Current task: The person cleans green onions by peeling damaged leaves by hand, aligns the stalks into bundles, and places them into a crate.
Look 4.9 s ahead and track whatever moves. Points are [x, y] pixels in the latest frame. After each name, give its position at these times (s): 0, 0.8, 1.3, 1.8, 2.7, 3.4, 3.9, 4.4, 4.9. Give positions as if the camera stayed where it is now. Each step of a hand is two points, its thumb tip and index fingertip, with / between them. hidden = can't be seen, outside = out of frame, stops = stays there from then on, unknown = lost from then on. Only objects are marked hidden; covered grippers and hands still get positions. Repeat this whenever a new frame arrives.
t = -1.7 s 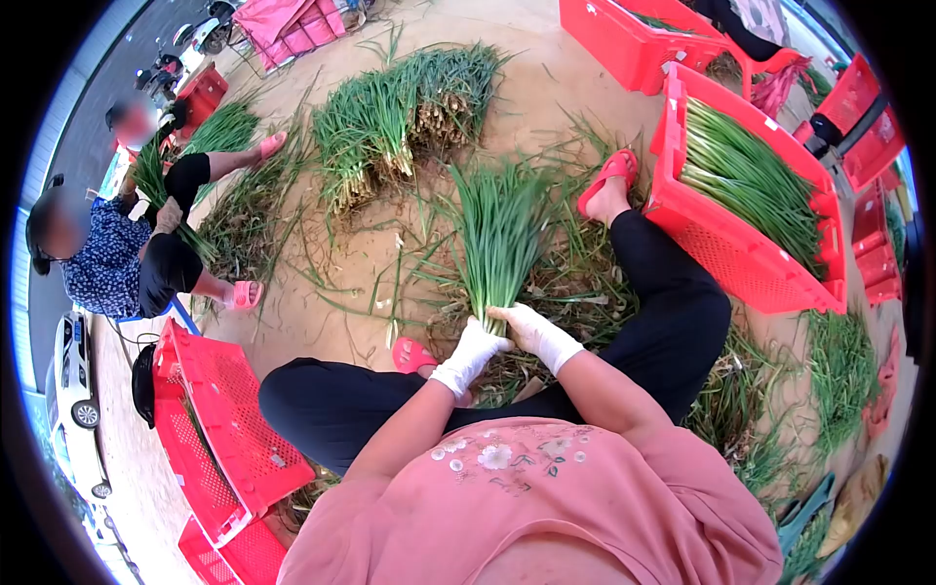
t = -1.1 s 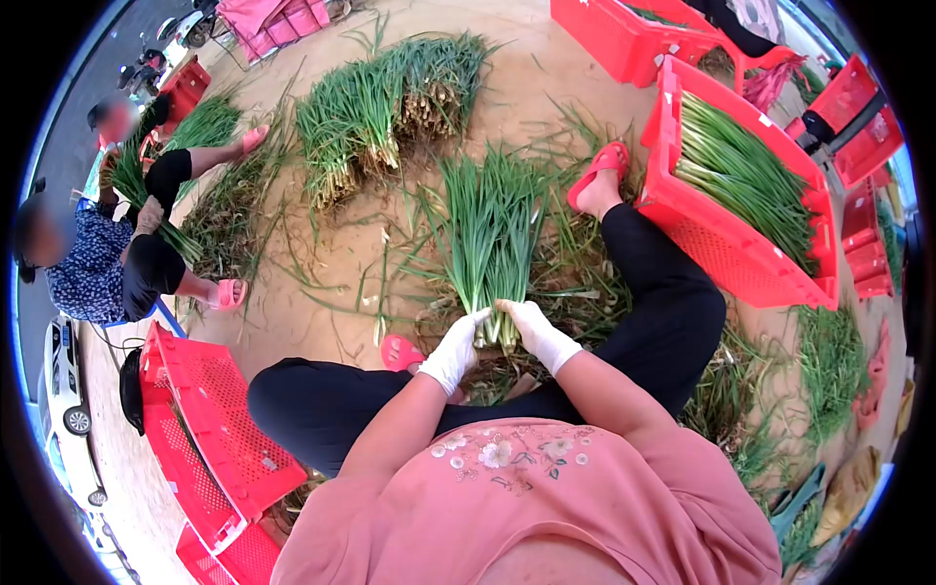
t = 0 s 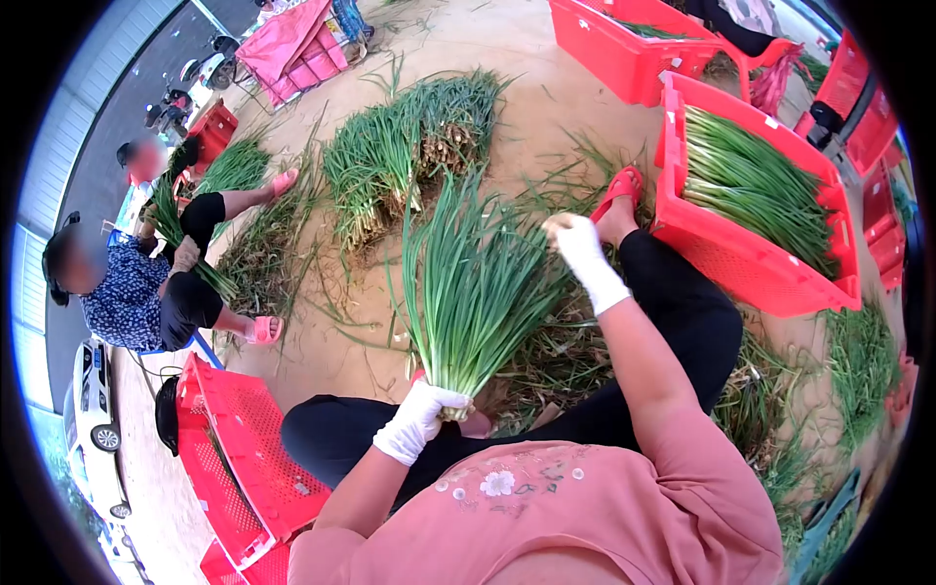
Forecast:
bunch of green onions: [468, 300] [442, 303] [365, 268] [356, 261] [460, 302] [459, 299] [433, 288] [393, 278] [390, 279]
left hand: [466, 401]/[467, 381] [425, 421]/[424, 395] [360, 404]/[364, 366] [371, 368]/[372, 328] [476, 356]/[485, 351] [483, 363]/[488, 348] [436, 398]/[444, 367] [403, 420]/[403, 374] [388, 436]/[390, 392]
right hand: [547, 228]/[543, 226] [636, 172]/[633, 175] [587, 228]/[589, 224] [495, 307]/[503, 322] [502, 339]/[484, 346] [485, 345]/[476, 349] [554, 263]/[548, 260] [561, 228]/[555, 218] [643, 215]/[644, 215]

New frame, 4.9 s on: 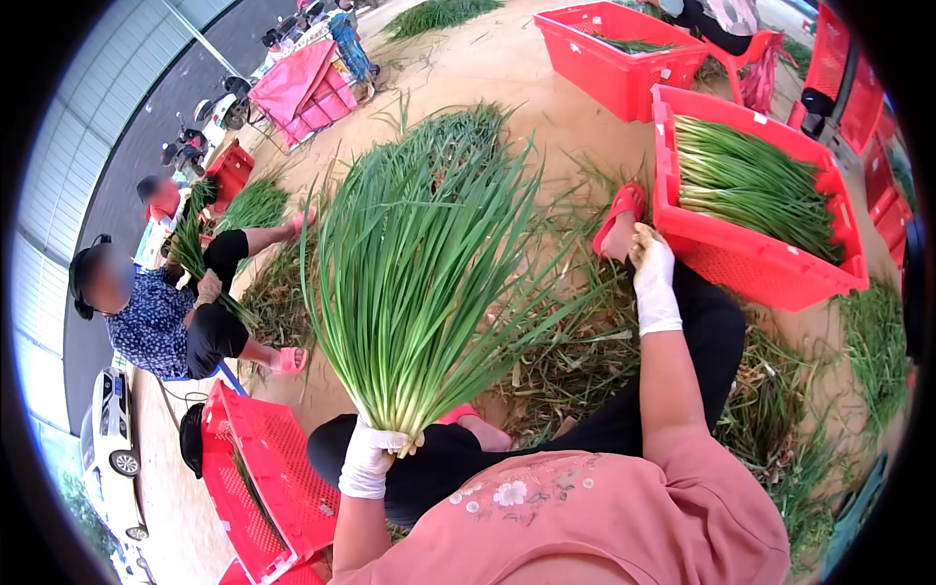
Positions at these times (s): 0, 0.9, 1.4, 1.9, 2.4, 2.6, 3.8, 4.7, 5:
bunch of green onions: [407, 300] [429, 319] [454, 325] [458, 328] [480, 333] [516, 317] [512, 340] [405, 280] [444, 265]
left hand: [408, 442]/[409, 403] [406, 454]/[412, 430] [416, 453]/[424, 432] [420, 454]/[428, 437] [434, 457]/[442, 437] [452, 457]/[460, 436] [432, 468]/[438, 448] [427, 379]/[433, 350] [475, 370]/[459, 347]
right hand: [639, 226]/[640, 226] [481, 243]/[484, 227] [517, 242]/[522, 208] [505, 270]/[502, 263] [516, 240]/[513, 242] [593, 188]/[590, 191] [563, 197]/[546, 186] [524, 375]/[530, 374] [491, 300]/[454, 305]

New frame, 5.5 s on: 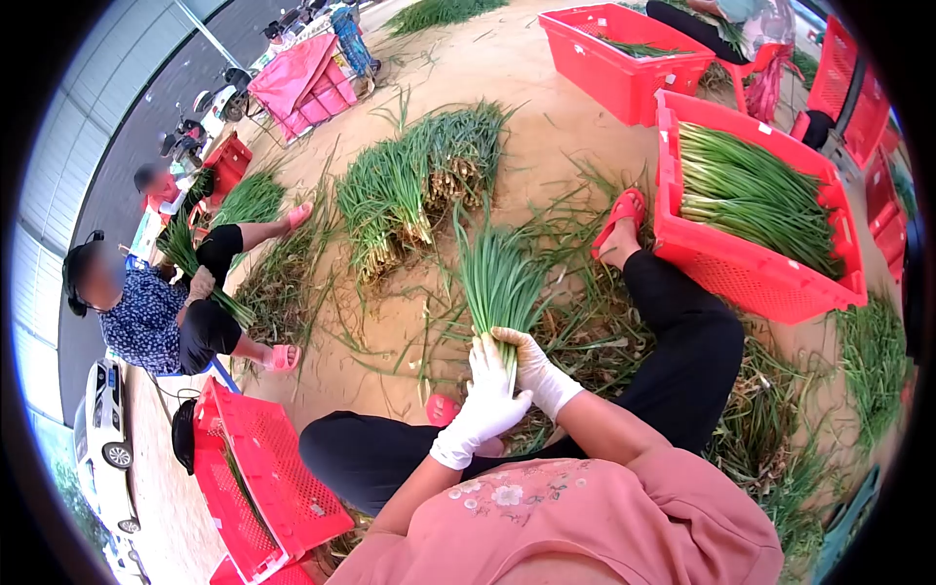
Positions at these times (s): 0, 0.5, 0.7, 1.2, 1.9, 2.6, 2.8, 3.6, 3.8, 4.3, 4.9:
bunch of green onions: [499, 290] [474, 304] [458, 322] [474, 363] [457, 370] [459, 380] [461, 373] stops
left hand: [513, 396]/[483, 339] [455, 435]/[451, 406] [384, 482]/[376, 449] [375, 482]/[366, 450] [370, 485]/[361, 455] [366, 480]/[360, 456] [366, 481]/[358, 457] [363, 480]/[356, 455] [365, 482]/[357, 458] stops
right hand: [496, 334]/[481, 333] [506, 314]/[474, 307] [513, 305]/[491, 291] [701, 217]/[695, 199] [488, 267]/[485, 273] [457, 310]/[459, 313] [498, 248]/[503, 253] [508, 210]/[514, 210] [537, 192]/[541, 198] [510, 226]/[510, 234] [532, 253]/[539, 253]

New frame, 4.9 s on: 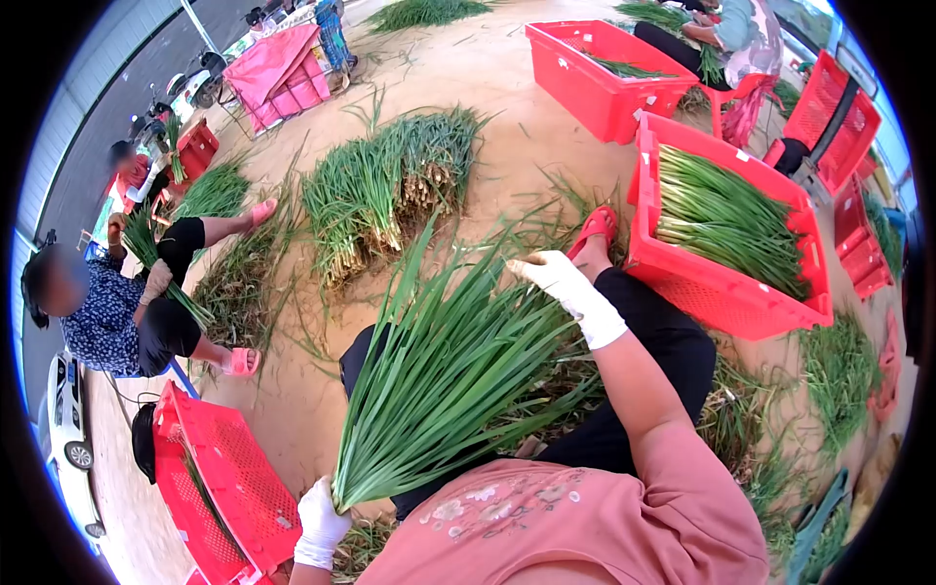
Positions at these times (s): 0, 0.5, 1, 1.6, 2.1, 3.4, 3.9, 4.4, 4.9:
right hand: [514, 269]/[518, 269] [543, 247]/[538, 262] [539, 236]/[544, 231] [490, 239]/[488, 238] [455, 244]/[453, 249] [460, 246]/[450, 251] [522, 239]/[525, 232] [569, 312]/[555, 299] [581, 279]/[589, 270]

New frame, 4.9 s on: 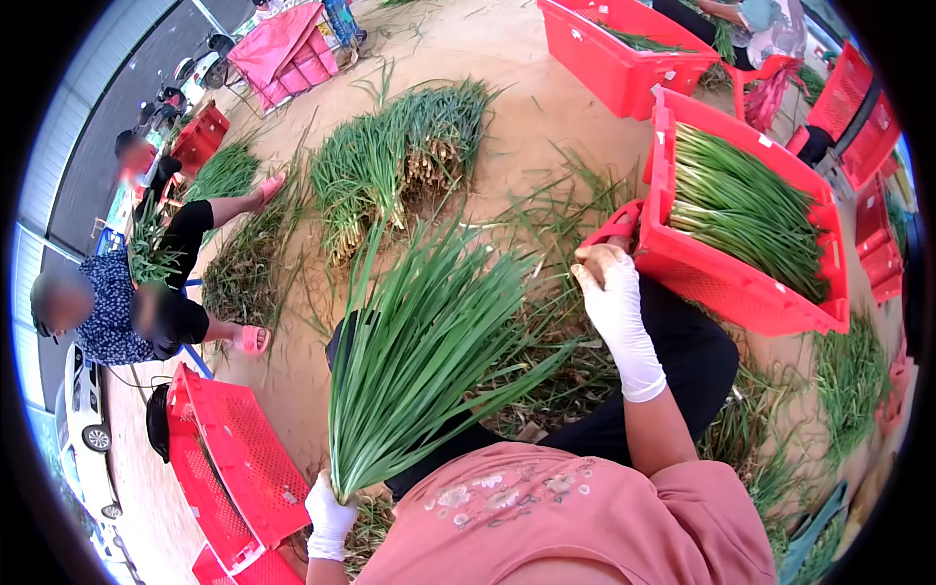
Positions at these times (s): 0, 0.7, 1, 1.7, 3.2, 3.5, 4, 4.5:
left hand: [351, 495]/[336, 477] [358, 491]/[345, 470] [361, 493]/[347, 471] [368, 501]/[358, 478] [360, 497]/[348, 473] [348, 493]/[341, 473] stops
right hand: [580, 269]/[589, 260] [553, 302]/[550, 310] [527, 344]/[526, 320] [546, 279]/[537, 270] [480, 232]/[475, 229] [518, 228]/[514, 232] [474, 270]/[479, 265] [499, 233]/[497, 234]

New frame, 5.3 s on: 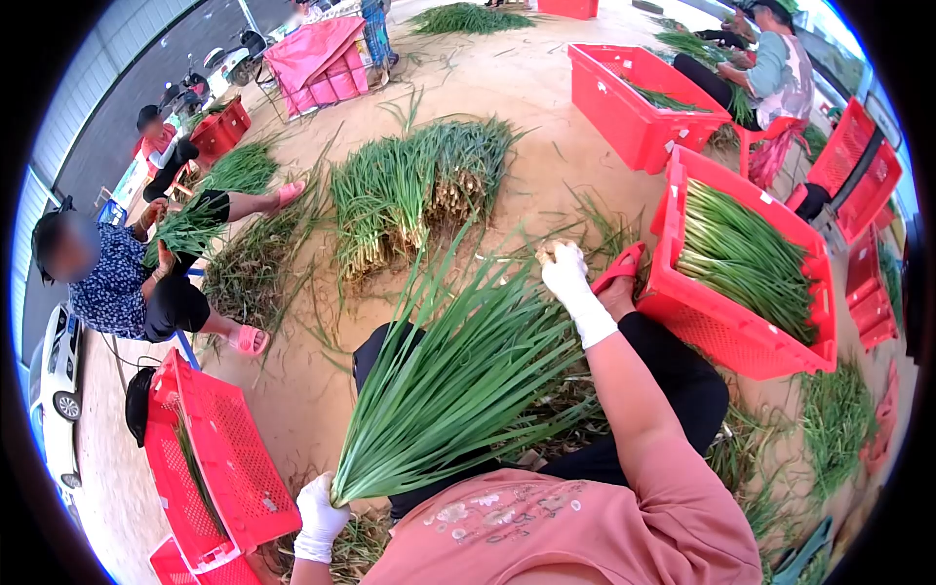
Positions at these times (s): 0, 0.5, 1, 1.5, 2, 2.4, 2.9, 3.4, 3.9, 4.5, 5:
bunch of green onions: [439, 383] [437, 385] [439, 383] [418, 387] [409, 379] stops
left hand: [344, 498]/[338, 482] [343, 500]/[338, 483] [343, 499]/[337, 480] [362, 517]/[356, 493] [365, 529]/[366, 509] stops
right hand: [535, 256]/[541, 247] [499, 252]/[491, 260] [506, 250]/[495, 255] [543, 251]/[547, 250] [594, 279]/[591, 269] [463, 283]/[463, 274] [457, 289]/[459, 280] [473, 252]/[473, 242] [504, 235]/[500, 240] [497, 239]/[493, 239] [506, 247]/[505, 251]

